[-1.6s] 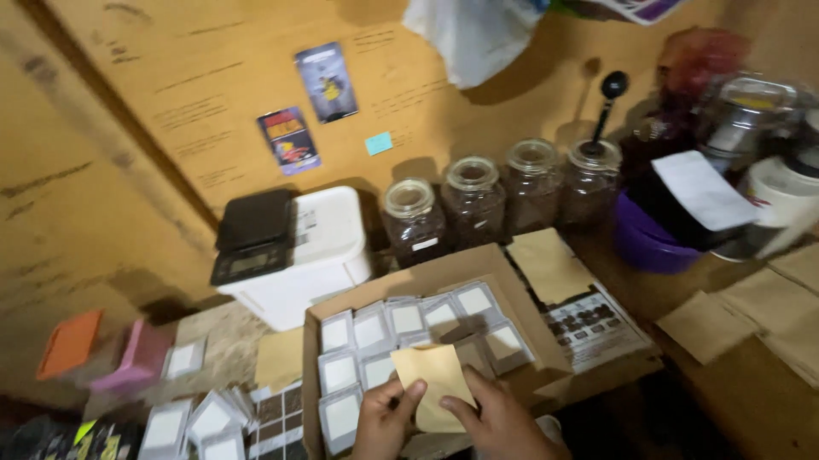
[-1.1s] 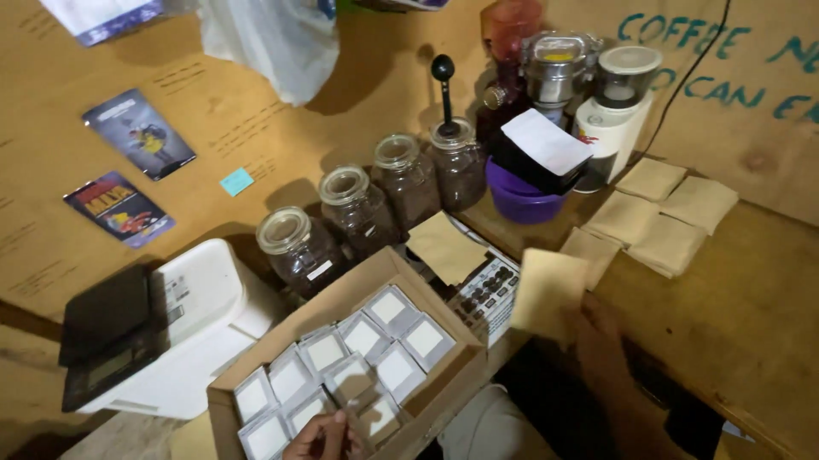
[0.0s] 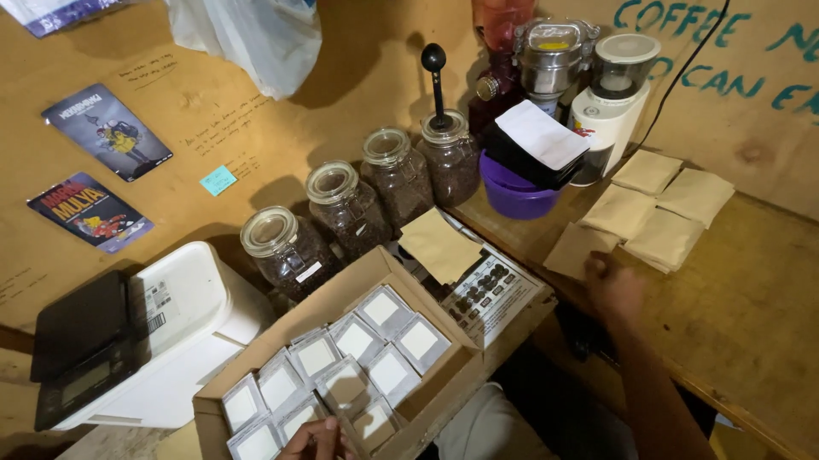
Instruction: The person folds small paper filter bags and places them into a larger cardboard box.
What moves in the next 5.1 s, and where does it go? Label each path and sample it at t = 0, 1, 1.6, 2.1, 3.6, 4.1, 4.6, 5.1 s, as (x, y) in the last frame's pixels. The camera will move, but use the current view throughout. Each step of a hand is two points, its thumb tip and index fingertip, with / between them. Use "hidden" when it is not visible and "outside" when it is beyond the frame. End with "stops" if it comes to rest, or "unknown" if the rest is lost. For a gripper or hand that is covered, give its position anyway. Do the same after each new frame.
brown paper envelope: (439, 244) (439, 244) (439, 244) (396, 259) (345, 405) (343, 409) (319, 396) (299, 397)
left hand: (331, 416)/(343, 430) (340, 416)/(347, 436) (340, 416)/(345, 426) (335, 418)/(340, 437) (338, 429)/(327, 432) (347, 428)/(344, 433) (342, 426)/(339, 430) (321, 429)/(329, 415)
right hand: (594, 260)/(593, 257) (443, 268)/(436, 257) (466, 267)/(436, 256) (429, 253)/(430, 267) (352, 391)/(338, 381) (350, 419)/(337, 393) (357, 410)/(339, 389) (358, 420)/(342, 405)

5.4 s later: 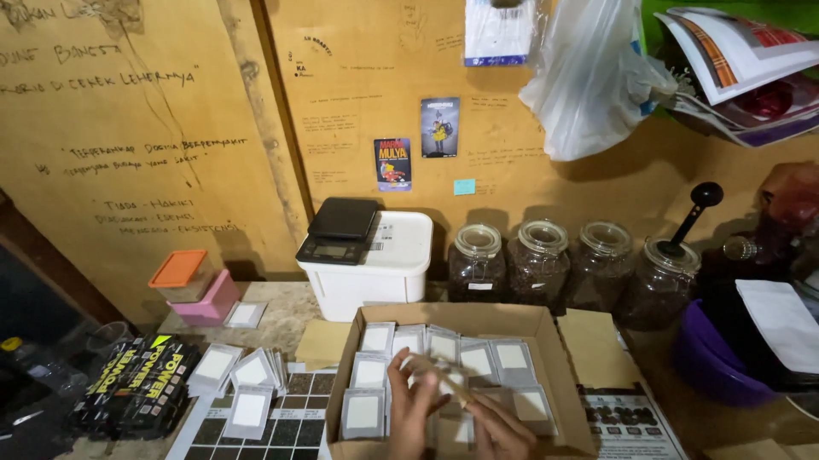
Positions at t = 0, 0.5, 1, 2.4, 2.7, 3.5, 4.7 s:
brown paper envelope: (443, 379) (429, 397) (425, 402) (439, 394) (399, 371) (385, 370) (378, 373)
white drip filter bag: (491, 415) (491, 415) (491, 415) (491, 415) (491, 415) (491, 415) (403, 378)
left hand: (433, 378)/(414, 353) (417, 383)/(401, 357) (407, 386)/(398, 358) (429, 379)/(411, 338) (382, 359)/(369, 334) (359, 357)/(369, 359) (353, 365)/(357, 347)
right hand: (477, 417)/(464, 402) (449, 423)/(453, 418) (441, 429)/(437, 413) (431, 453)/(437, 426) (465, 424)/(454, 396) (497, 429)/(488, 397) (422, 383)/(409, 371)

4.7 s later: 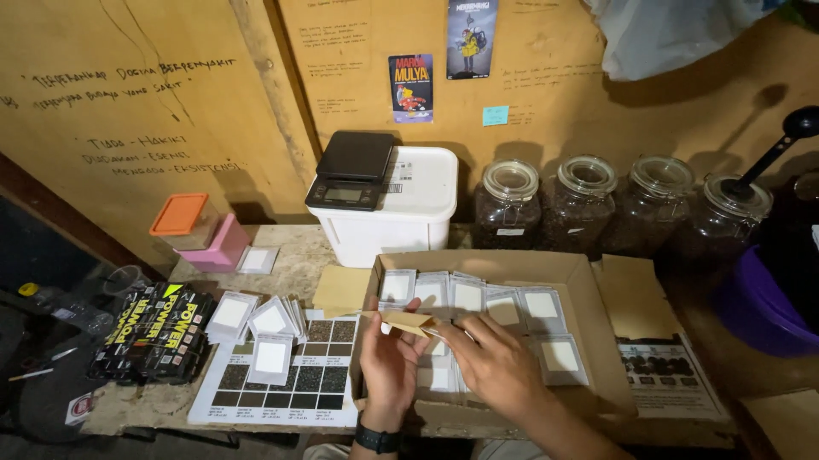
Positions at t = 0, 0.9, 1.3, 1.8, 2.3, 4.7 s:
brown paper envelope: (404, 322) (415, 326) (426, 335) (462, 338) (473, 347) (803, 428)
left hand: (378, 316)/(380, 295) (391, 319)/(392, 297) (407, 325)/(417, 302) (459, 348)/(436, 308) (484, 380)/(480, 350) unknown
right hand: (455, 337)/(440, 324) (450, 343)/(449, 334) (440, 365)/(438, 333) (493, 351)/(490, 340) (498, 353)/(520, 322) outside

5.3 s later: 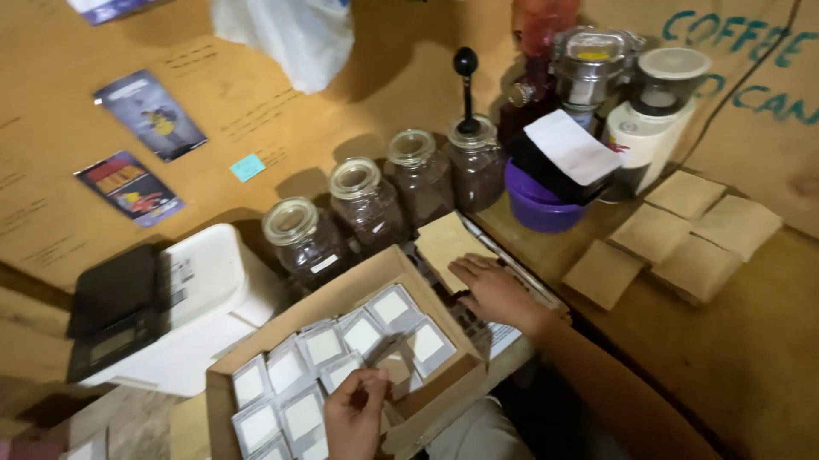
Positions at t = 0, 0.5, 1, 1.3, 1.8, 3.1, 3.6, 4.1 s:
brown paper envelope: (450, 248) (449, 255) (374, 373) (342, 385) (333, 396) (336, 397) (315, 393) (290, 411)
left hand: (384, 375)/(388, 381) (378, 378)/(386, 383) (334, 402)/(327, 390) (297, 416)/(273, 409) (331, 431)/(318, 429) (332, 424)/(325, 429) (318, 433)/(316, 446) (299, 438)/(300, 458)
right hand: (459, 296)/(450, 266) (477, 253)/(478, 253) (379, 363)/(379, 350) (349, 386)/(368, 387) (347, 404)/(334, 384) (350, 396)/(337, 382) (354, 419)/(334, 389) (326, 429)/(323, 434)

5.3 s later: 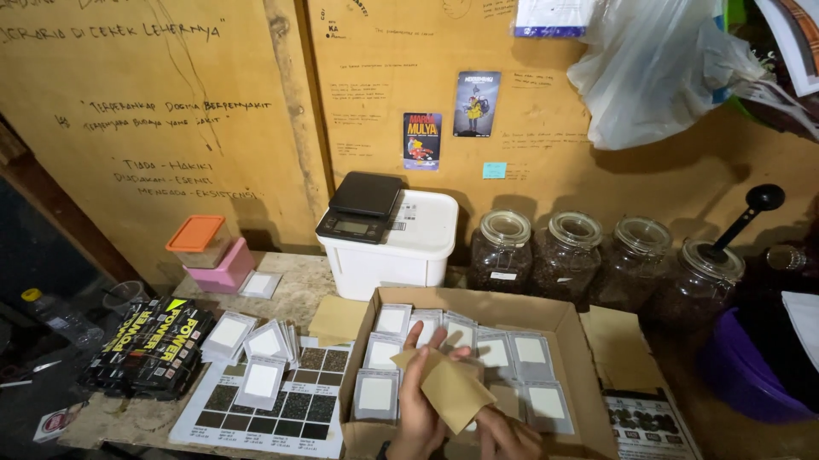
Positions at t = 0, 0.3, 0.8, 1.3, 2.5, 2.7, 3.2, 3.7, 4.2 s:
brown paper envelope: (447, 385) (447, 382) (453, 388) (471, 385) (390, 363) (387, 363) (395, 359) (398, 361) (404, 360)
white drip filter bag: hidden hidden hidden hidden (469, 383) (469, 383) (480, 367) (431, 368) (435, 369)
left hand: (425, 350)/(422, 324) (431, 356)/(430, 321) (446, 359)/(445, 316) (447, 369)/(437, 316) (353, 345)/(377, 331) (352, 346)/(378, 330) (354, 346)/(376, 336) (361, 348)/(374, 334) (367, 349)/(372, 326)
right hand: (496, 421)/(476, 410) (479, 425)/(467, 398) (460, 438)/(465, 403) (454, 431)/(472, 415) (472, 396)/(467, 362) (472, 397)/(461, 353) (482, 378)/(483, 373) (457, 377)/(445, 369) (460, 389)/(438, 367)

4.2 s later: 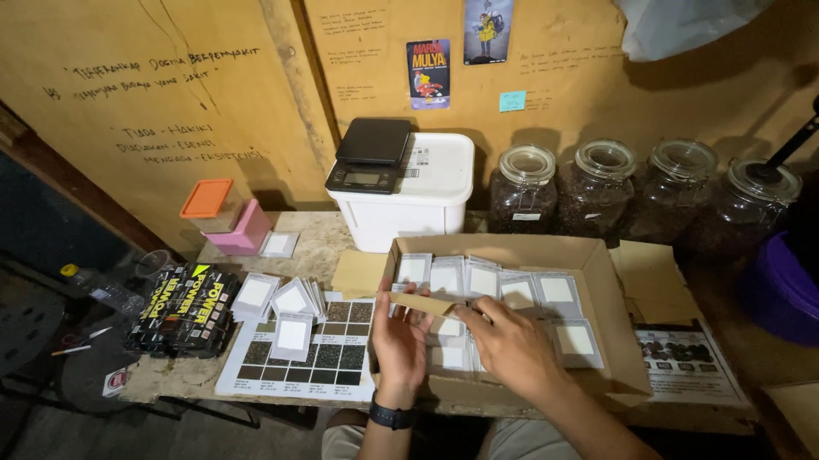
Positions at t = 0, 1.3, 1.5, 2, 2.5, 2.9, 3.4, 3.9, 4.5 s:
brown paper envelope: (424, 304) (425, 307) (435, 315) (485, 308) (478, 320) (473, 338) (467, 334) (526, 306) outside
left hand: (385, 296)/(389, 273) (386, 294)/(407, 281) (404, 296)/(425, 281) (443, 307)/(470, 308) (481, 337)/(485, 323) (475, 323)/(481, 321) (452, 305)/(470, 322) (481, 340)/(476, 355) (476, 338)/(473, 352)
right hand: (482, 328)/(459, 308) (452, 337)/(454, 317) (450, 342)/(445, 317) (502, 315)/(518, 297) (485, 325)/(481, 316) (489, 328)/(487, 346) (479, 329)/(471, 331) (545, 317)/(545, 333) outside

